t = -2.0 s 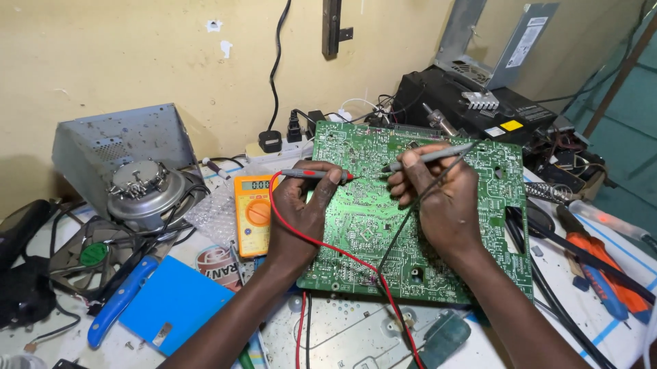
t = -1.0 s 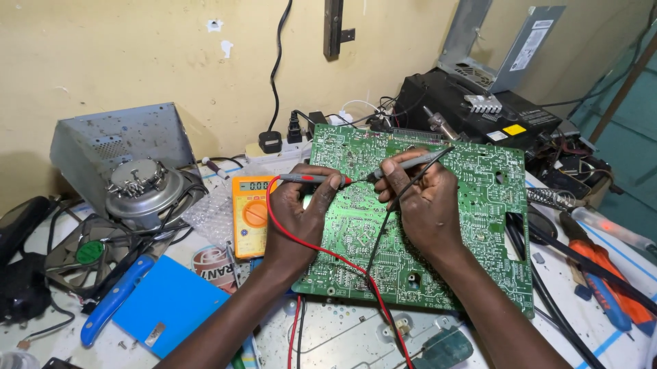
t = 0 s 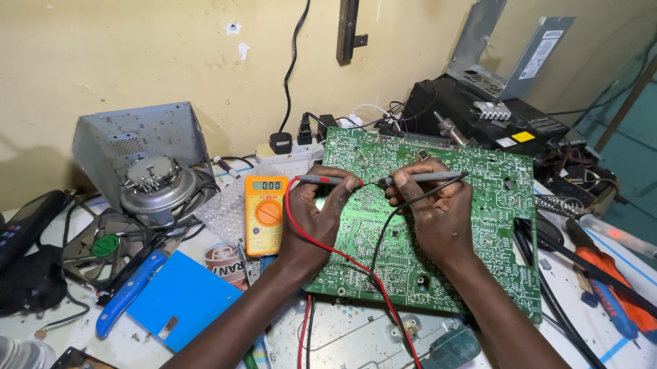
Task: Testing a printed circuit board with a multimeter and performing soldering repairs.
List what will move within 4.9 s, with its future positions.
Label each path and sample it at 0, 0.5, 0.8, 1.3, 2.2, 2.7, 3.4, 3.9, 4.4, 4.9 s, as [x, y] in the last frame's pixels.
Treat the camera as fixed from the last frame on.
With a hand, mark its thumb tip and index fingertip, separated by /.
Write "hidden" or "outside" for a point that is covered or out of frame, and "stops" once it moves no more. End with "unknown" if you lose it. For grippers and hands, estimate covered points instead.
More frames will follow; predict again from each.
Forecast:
test probe with red lead: [328, 180] [330, 180] [330, 181] [329, 182] [331, 182] [304, 166] [304, 170] [321, 186] [337, 214] [403, 358]
test probe with black lead: [422, 177] [424, 174] [424, 174] [421, 179] [421, 190] [414, 193] [398, 216] [422, 209] [481, 221] [438, 305]
left hand: [352, 180]/[356, 181] [353, 179]/[357, 179] [353, 179]/[357, 180] [352, 182]/[357, 183] [352, 182]/[356, 180] [298, 155]/[325, 160] [292, 153]/[326, 163] [334, 172]/[341, 177] [361, 210]/[375, 204] [457, 330]/[455, 303]
right hand: [398, 172]/[393, 177] [402, 170]/[394, 174] [401, 170]/[394, 173] [396, 175]/[392, 177] [394, 183]/[389, 181] [392, 187]/[386, 181] [370, 200]/[361, 194] [400, 193]/[385, 185] [456, 206]/[451, 184] [439, 316]/[438, 287]

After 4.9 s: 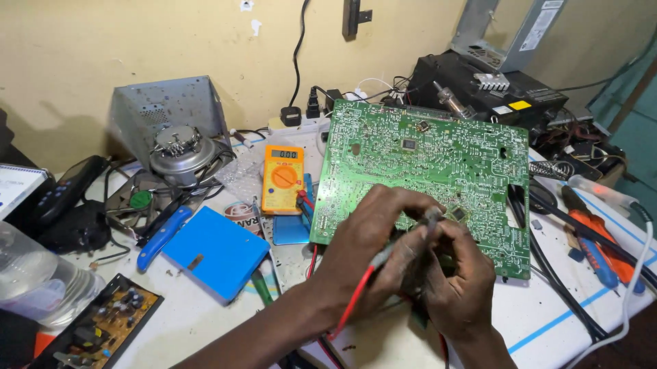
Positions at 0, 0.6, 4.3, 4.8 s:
test probe with red lead: [388, 252] [158, 151] [274, 197] [274, 197]
test probe with black lead: [423, 228] [167, 156] [274, 191] [274, 191]
yellow utility knife: hidden hidden [379, 181] [386, 167]
left hand: [429, 225]/[432, 211] [172, 165]/[188, 143] [353, 223]/[356, 192] [354, 197]/[362, 201]
right hand: [427, 246]/[428, 226] [427, 232]/[428, 221] unknown

